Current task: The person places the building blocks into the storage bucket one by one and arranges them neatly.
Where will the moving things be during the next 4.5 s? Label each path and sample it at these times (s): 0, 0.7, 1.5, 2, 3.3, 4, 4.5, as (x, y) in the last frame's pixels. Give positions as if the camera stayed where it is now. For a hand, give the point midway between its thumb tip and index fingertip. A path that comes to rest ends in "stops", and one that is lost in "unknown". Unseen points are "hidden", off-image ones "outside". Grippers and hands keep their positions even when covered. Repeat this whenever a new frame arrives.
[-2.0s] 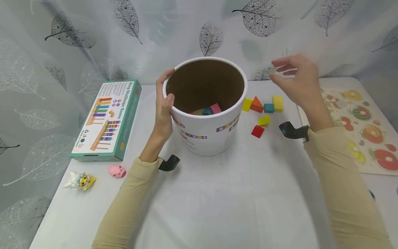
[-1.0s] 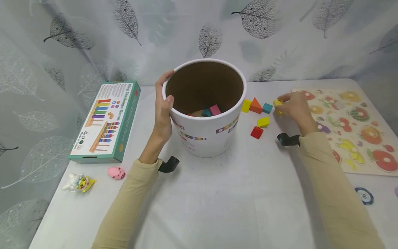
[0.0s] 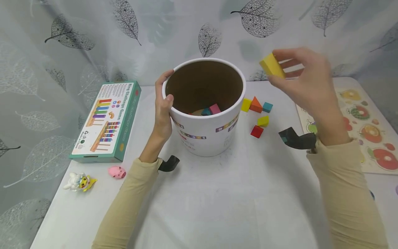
long yellow block: (272, 66) (226, 71) hidden hidden hidden hidden hidden
red square block: (257, 131) (257, 131) (257, 131) (257, 131) (255, 138) (255, 67) (219, 75)
right hand: (272, 65) (227, 70) (237, 69) (262, 107) (256, 140) (259, 72) (224, 79)

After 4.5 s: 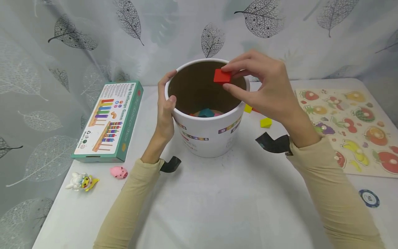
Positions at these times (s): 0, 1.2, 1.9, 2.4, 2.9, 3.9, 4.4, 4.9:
red square block: (222, 76) (221, 112) stops
yellow pentagon block: (266, 123) (266, 123) (269, 113) (251, 68) (225, 87) (213, 114) stops
orange triangular block: (259, 107) (259, 107) (259, 107) (259, 107) (259, 107) (259, 105) (262, 109) (272, 65)
right hand: (227, 80) (268, 114) (269, 115) (253, 72) (235, 75) (256, 104) (261, 109) (272, 66)

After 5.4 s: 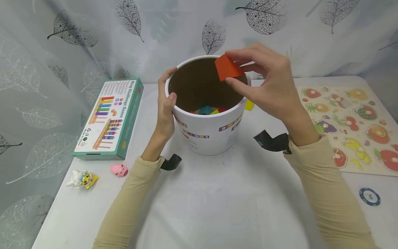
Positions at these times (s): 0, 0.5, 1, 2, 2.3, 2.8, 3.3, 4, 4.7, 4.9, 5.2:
orange triangular block: (228, 68) (215, 111) hidden hidden hidden hidden hidden hidden hidden hidden hidden
teal cube block: (273, 107) (273, 107) (273, 107) (278, 83) (251, 66) (228, 107) hidden hidden hidden hidden hidden
yellow square block: (249, 105) (249, 105) (249, 105) (249, 105) (249, 105) (249, 105) (249, 105) (252, 107) (257, 113) (257, 111) (265, 97)
right hand: (231, 69) (244, 61) (273, 87) (277, 83) (254, 69) (238, 72) (251, 77) (255, 107) (260, 113) (259, 112) (264, 97)

